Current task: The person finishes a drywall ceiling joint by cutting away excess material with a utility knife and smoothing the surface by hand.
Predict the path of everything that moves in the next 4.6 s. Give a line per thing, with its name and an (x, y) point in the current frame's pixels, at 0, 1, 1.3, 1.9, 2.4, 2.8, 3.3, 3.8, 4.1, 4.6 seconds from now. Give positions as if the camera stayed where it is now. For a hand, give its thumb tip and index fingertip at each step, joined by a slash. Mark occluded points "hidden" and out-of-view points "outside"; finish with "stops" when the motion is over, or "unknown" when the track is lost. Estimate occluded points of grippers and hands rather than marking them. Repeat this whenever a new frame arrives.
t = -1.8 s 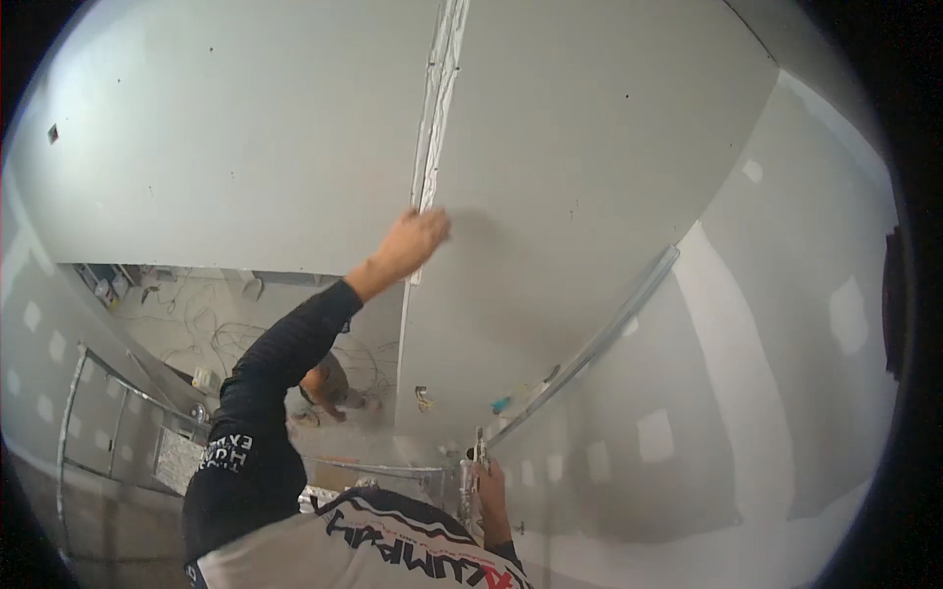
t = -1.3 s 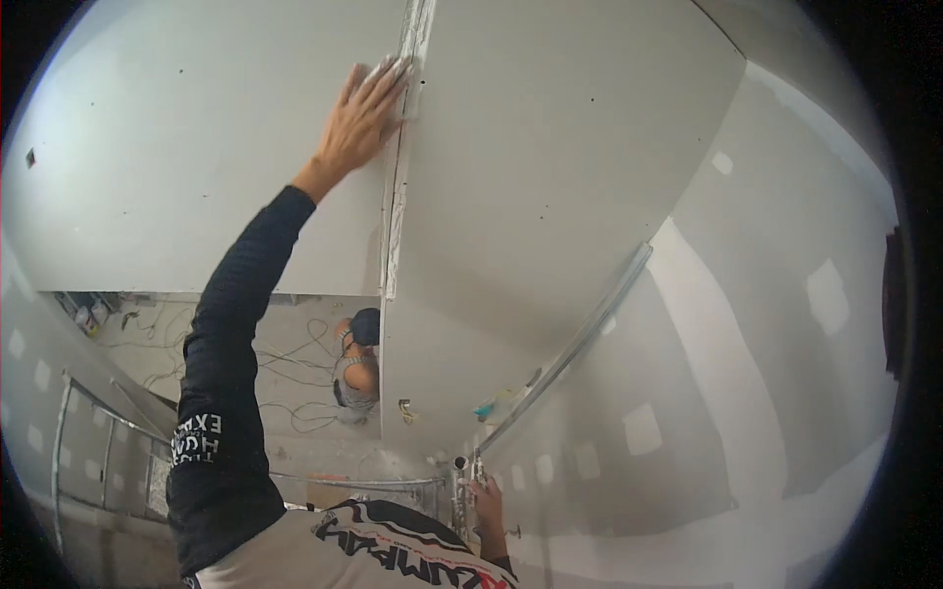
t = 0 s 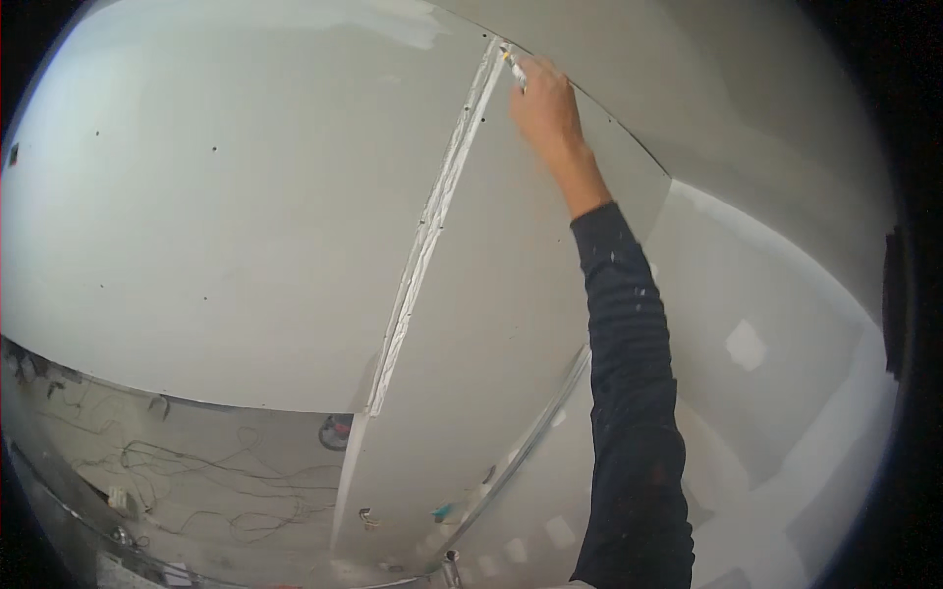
plaster-covered utility knife: (517, 71) (447, 191) (413, 303) (376, 401) (379, 549) (414, 560) (455, 576) (483, 587) (482, 571) (473, 564)
left hand: outside outside outside outside (290, 568)/(285, 563) (377, 434)/(375, 411) (447, 361)/(464, 328) (457, 354)/(483, 328) (415, 353)/(441, 324) (375, 376)/(391, 341)
right hand: (522, 80)/(519, 60) (445, 232)/(451, 198) (411, 347)/(414, 316) (375, 435)/(375, 404) (378, 553)/(378, 539) (418, 570)/(417, 563) (455, 588)/(459, 583) outside/(476, 587) (483, 576)/(479, 574) (474, 569)/(468, 567)

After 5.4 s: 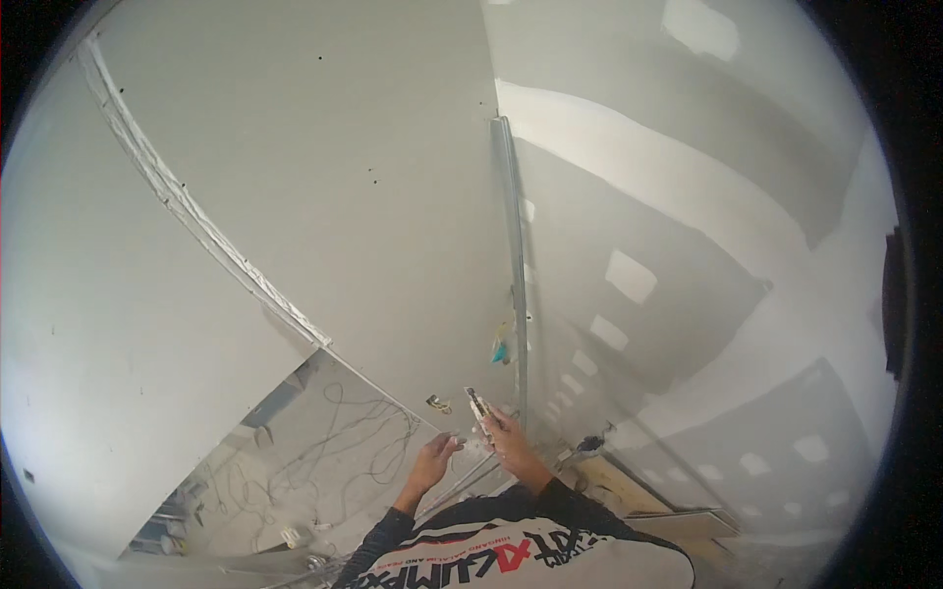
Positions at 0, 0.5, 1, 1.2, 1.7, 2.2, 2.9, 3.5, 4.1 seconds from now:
plaster-covered utility knife: (480, 412) (590, 431) (620, 486) (619, 482) (621, 466) (610, 454) (541, 416) (494, 433) (491, 395)
long metal channel: (516, 250) (516, 250) (516, 263) (567, 270) (586, 277) (581, 268) stops
left hand: (452, 437)/(455, 435) (469, 280)/(470, 285) (509, 212)/(501, 212) (563, 244)/(556, 246) (582, 243)/(572, 239) (531, 281)/(524, 275) (402, 520)/(400, 524) (423, 555)/(426, 558) (415, 547)/(421, 550)
right hand: (486, 414)/(483, 406) (584, 437)/(592, 429) (615, 488)/(623, 485) (613, 485)/(621, 481) (615, 467)/(619, 465) (605, 459)/(610, 455) (537, 421)/(539, 413) (491, 444)/(490, 435) (487, 408)/(486, 397)

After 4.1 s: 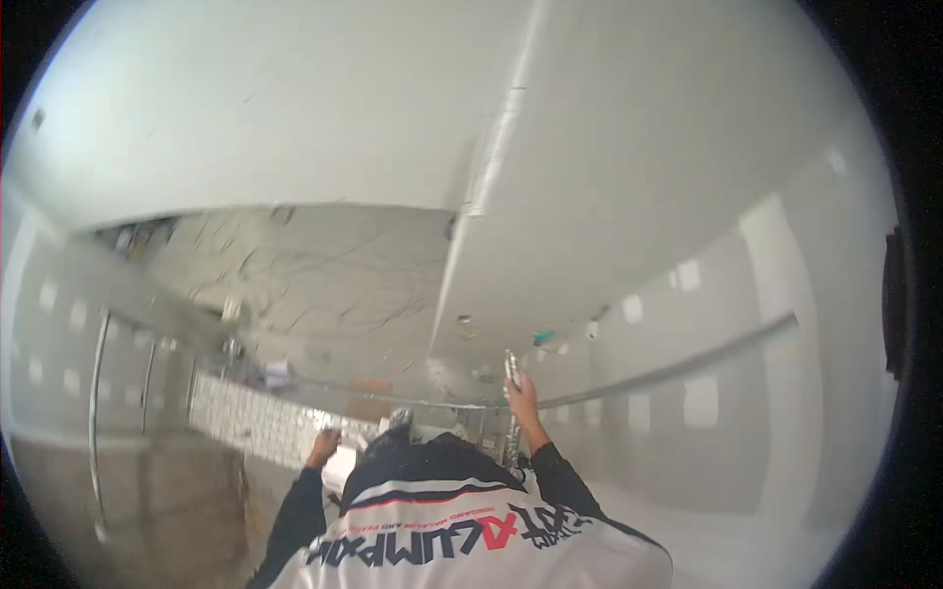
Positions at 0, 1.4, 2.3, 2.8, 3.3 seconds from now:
plaster-covered utility knife: (513, 370) (628, 187) (626, 185) (628, 184) (603, 176)
left hand: (333, 426)/(333, 431) (340, 408)/(339, 409) stops
right hand: (501, 377)/(508, 367) (627, 185)/(636, 173) (623, 182)/(635, 172) (625, 182)/(636, 171) (593, 173)/(615, 166)

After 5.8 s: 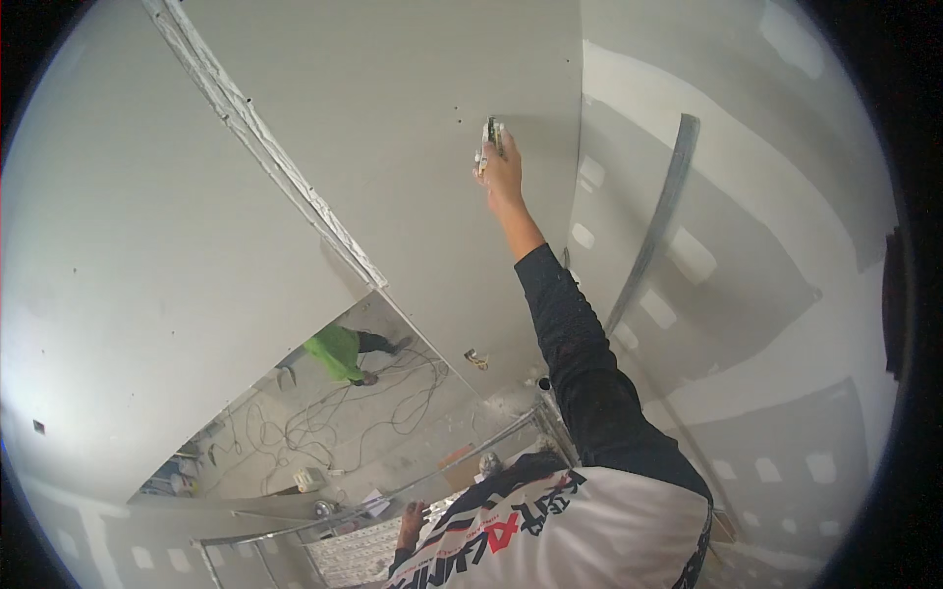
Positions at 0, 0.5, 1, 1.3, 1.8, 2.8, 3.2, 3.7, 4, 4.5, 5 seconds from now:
plaster-covered utility knife: (491, 141) (458, 160) (384, 206) (349, 282) (569, 412) (589, 389) (550, 359) (517, 352) (518, 357) (525, 350) (514, 353)
left hand: (420, 495)/(423, 496) (421, 498)/(424, 501) (422, 491)/(425, 492) (416, 471)/(418, 471) (426, 454)/(427, 456) (433, 474)/(431, 477) (421, 493)/(420, 497) (426, 501)/(424, 503) (437, 485)/(429, 484) (355, 416)/(332, 411) (166, 209)/(115, 202)
right hand: (484, 140)/(494, 122) (448, 165)/(459, 146) (373, 216)/(390, 190) (355, 299)/(353, 266) (565, 420)/(573, 410) (583, 404)/(586, 396) (551, 374)/(555, 353) (526, 359)/(522, 351) (524, 362)/(522, 356) (518, 358)/(518, 343) (514, 360)/(517, 350)

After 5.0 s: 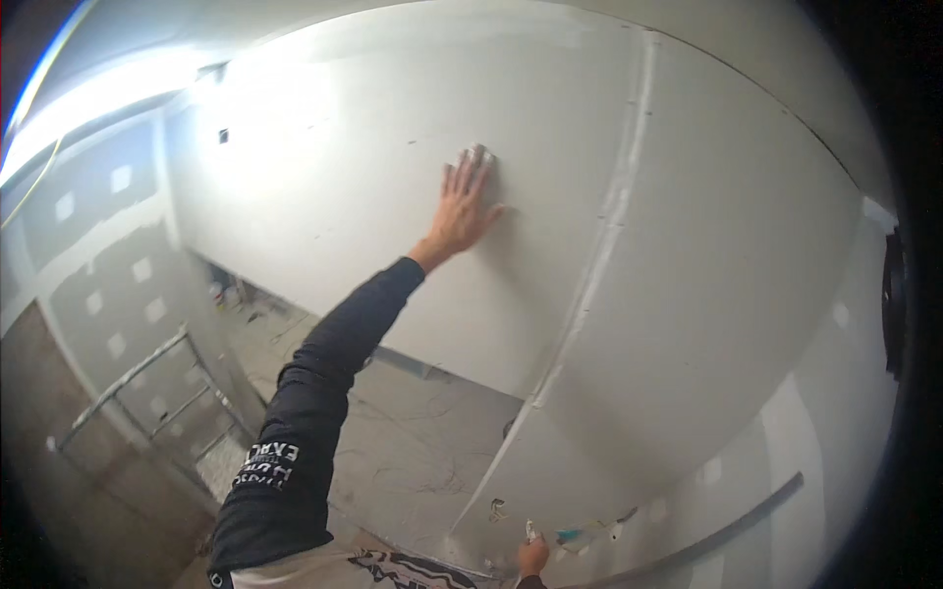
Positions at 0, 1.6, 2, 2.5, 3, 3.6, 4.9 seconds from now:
left hand: (502, 203)/(484, 153) (600, 104)/(596, 59) (577, 93)/(583, 54) (578, 93)/(586, 56) (574, 95)/(581, 59) (589, 98)/(590, 57) (639, 34)/(630, 27)

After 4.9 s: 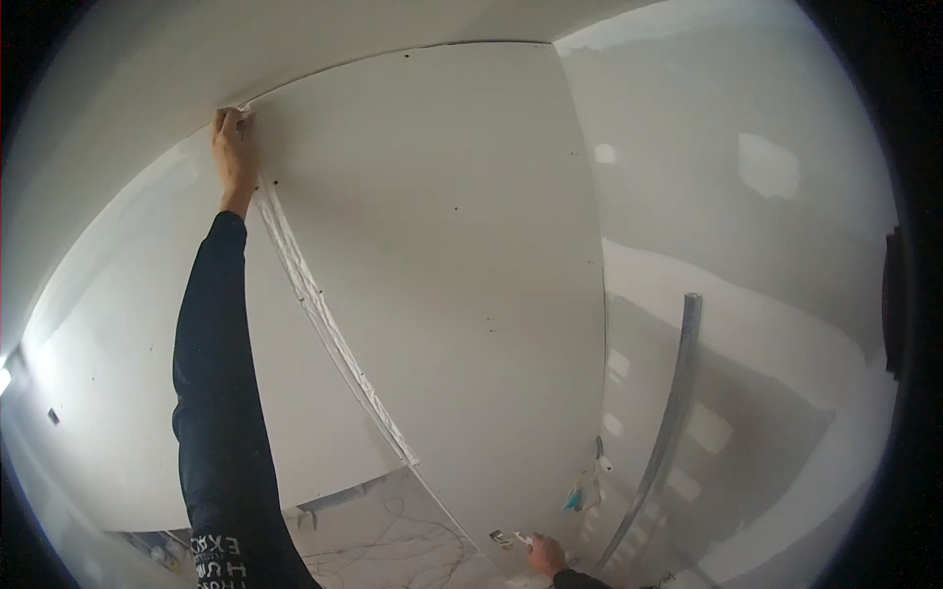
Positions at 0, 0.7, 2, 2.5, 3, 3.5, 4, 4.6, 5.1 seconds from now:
left hand: (251, 109)/(244, 109) (250, 124)/(241, 113) (344, 114)/(336, 76) (368, 110)/(358, 73) (445, 98)/(437, 59) (508, 96)/(504, 63) (587, 148)/(578, 112) (578, 172)/(586, 152) (590, 229)/(588, 203)

